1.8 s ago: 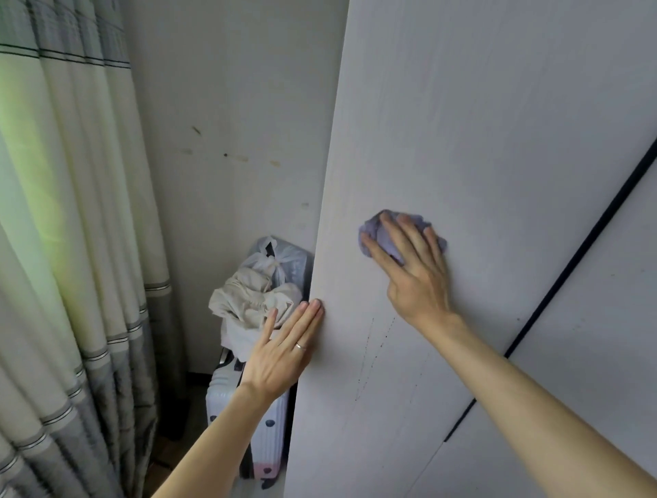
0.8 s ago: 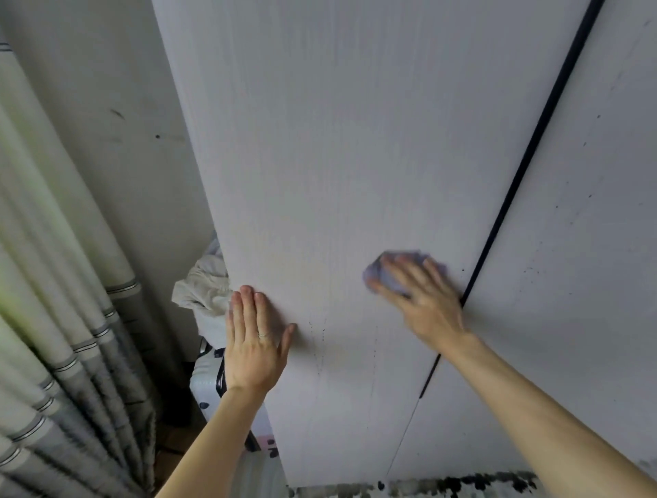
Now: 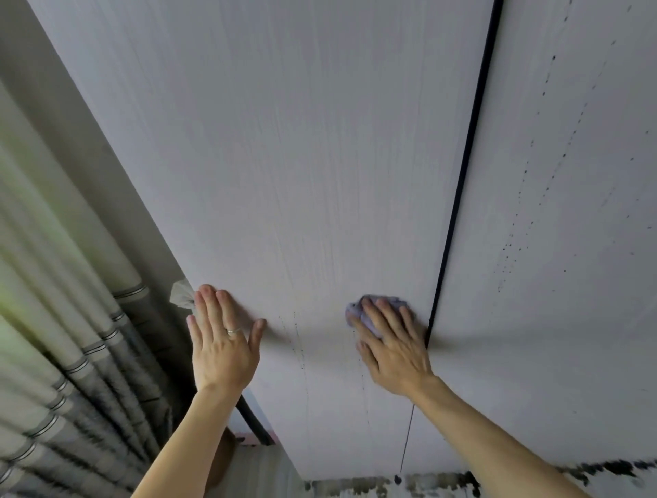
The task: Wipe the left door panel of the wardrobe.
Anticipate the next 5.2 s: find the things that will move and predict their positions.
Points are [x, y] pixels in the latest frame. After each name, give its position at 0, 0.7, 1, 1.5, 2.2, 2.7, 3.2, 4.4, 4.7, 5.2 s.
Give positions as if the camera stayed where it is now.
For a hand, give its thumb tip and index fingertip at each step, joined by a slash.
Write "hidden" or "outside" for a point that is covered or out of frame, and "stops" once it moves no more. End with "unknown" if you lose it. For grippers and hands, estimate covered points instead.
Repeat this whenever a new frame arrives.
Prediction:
purple cleaning cloth: [377, 312] [317, 303] [306, 337] [289, 257] [389, 238] [407, 285] [395, 354] [338, 339] [288, 352] [264, 356]
left hand: [259, 320]/[212, 290] [253, 341]/[230, 307] [250, 344]/[231, 310] [228, 345]/[220, 298] [249, 251]/[217, 190] [279, 331]/[264, 291] [299, 353]/[276, 328] [256, 377]/[231, 356] [254, 383]/[231, 358] [249, 383]/[228, 358]
right hand: [361, 336]/[354, 305] [309, 324]/[289, 300] [316, 352]/[282, 338] [281, 283]/[259, 250] [355, 260]/[382, 220] [374, 300]/[403, 265] [367, 366]/[387, 341] [343, 348]/[323, 333] [296, 360]/[267, 353] [276, 365]/[243, 359]

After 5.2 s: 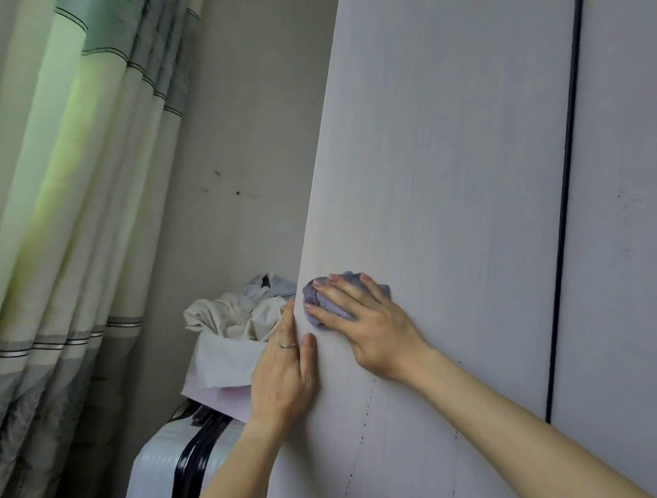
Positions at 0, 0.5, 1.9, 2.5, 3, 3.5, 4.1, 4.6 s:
purple cleaning cloth: [342, 299] [377, 273] [498, 354] [506, 445] [501, 477] [441, 486] outside outside
left hand: [310, 334]/[291, 296] [312, 332]/[292, 295] [332, 357]/[338, 313] [333, 357]/[336, 319] [324, 371]/[329, 333] [302, 450]/[297, 405] [300, 469]/[295, 418] [302, 468]/[296, 418]
right hand: [351, 320]/[313, 298] [371, 298]/[353, 261] [494, 381]/[490, 340] [501, 475]/[507, 429] outside/[502, 456] outside/[428, 465] outside outside/[418, 494]

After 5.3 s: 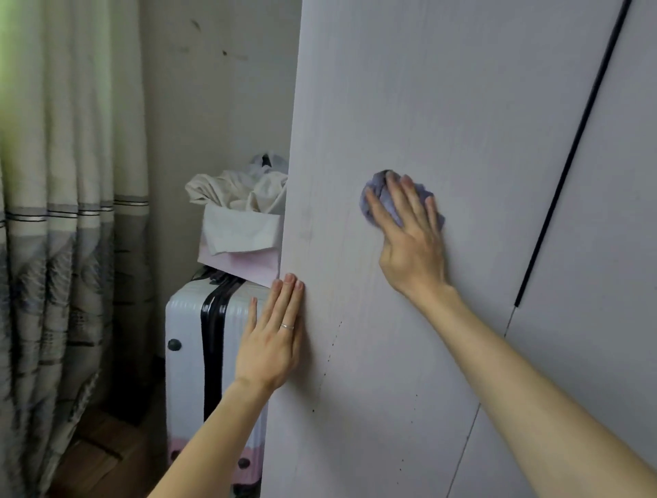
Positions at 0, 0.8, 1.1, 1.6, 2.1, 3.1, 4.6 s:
purple cleaning cloth: [398, 201] [331, 272] [307, 184] [398, 244] [471, 350] [458, 348] [461, 385]
left hand: [293, 321]/[293, 283] [279, 341]/[282, 308] [280, 340]/[282, 307] [284, 385]/[294, 341] [307, 376]/[291, 340] [314, 376]/[292, 343] [313, 377]/[288, 342]
right hand: [398, 230]/[378, 189] [347, 288]/[304, 276] [310, 217]/[274, 180] [401, 271]/[381, 231] [469, 370]/[467, 336] [438, 364]/[454, 337] [438, 401]/[458, 370]

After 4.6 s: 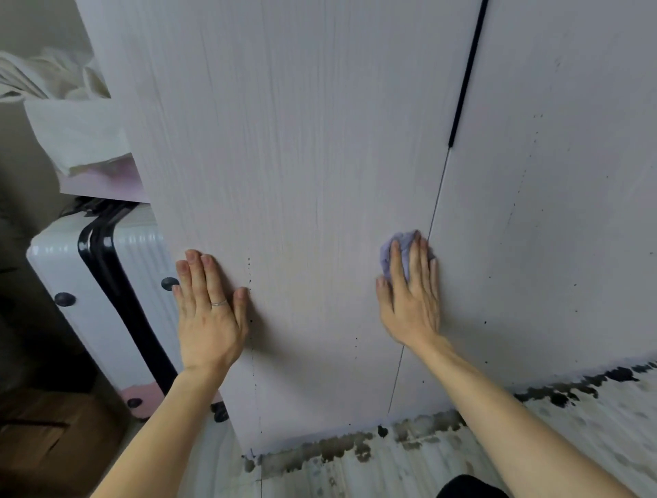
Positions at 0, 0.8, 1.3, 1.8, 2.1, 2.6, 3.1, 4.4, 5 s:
purple cleaning cloth: [404, 256] [361, 339] [331, 290] [261, 249] [254, 237] [260, 320] [263, 341] [348, 342] [365, 370]
left hand: [240, 288]/[195, 256] [245, 290]/[202, 257] [244, 290]/[204, 257] [197, 335]/[190, 282] [200, 332]/[188, 282] [207, 336]/[212, 333] [212, 372]/[224, 369] [281, 416]/[264, 375] [305, 398]/[283, 358]
right hand: [384, 277]/[400, 240] [351, 369]/[341, 334] [319, 312]/[314, 279] [250, 276]/[232, 239] [243, 265]/[220, 228] [254, 341]/[228, 318] [254, 361]/[238, 338] [333, 360]/[335, 331] [362, 391]/[353, 366]

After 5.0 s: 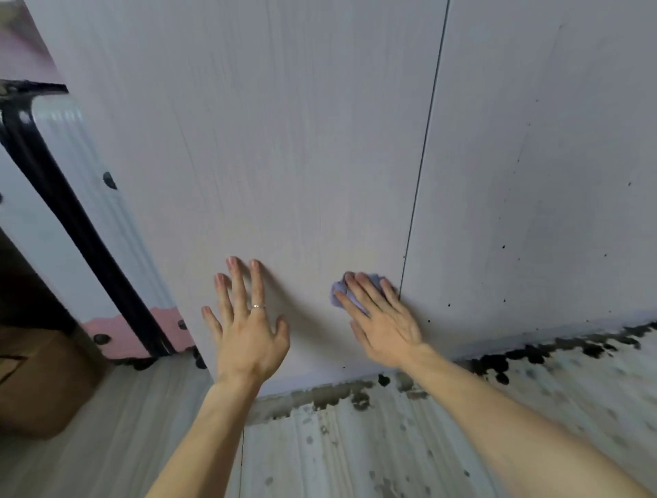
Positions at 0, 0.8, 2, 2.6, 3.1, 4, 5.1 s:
purple cleaning cloth: [357, 292] [387, 284] [316, 375] [294, 381] [251, 275] [247, 377] [300, 387]
left hand: [279, 315]/[248, 261] [281, 321]/[255, 265] [215, 384]/[197, 340] [202, 393]/[200, 343] [191, 379]/[198, 341] [168, 368]/[195, 347] [221, 401]/[254, 352]
right hand: [354, 319]/[342, 284] [356, 294]/[392, 274] [345, 340]/[324, 361] [304, 368]/[302, 364] [257, 292]/[228, 265] [260, 392]/[232, 385] [312, 380]/[310, 372]

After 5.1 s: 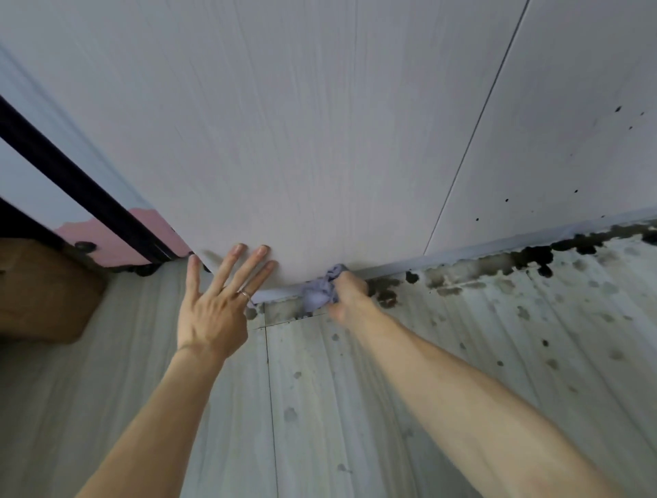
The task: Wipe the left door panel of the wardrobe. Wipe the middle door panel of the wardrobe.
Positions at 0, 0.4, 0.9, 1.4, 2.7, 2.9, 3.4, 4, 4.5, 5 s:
purple cleaning cloth: [321, 291] [391, 275] [329, 309] [432, 281] hidden hidden hidden hidden hidden hidden
left hand: [235, 310]/[264, 257] [241, 311]/[266, 258] [237, 316]/[268, 262] [212, 195]/[255, 183] unknown
right hand: [334, 283]/[332, 275] [404, 270]/[399, 255] [335, 305]/[328, 307] [425, 225]/[391, 255] unknown

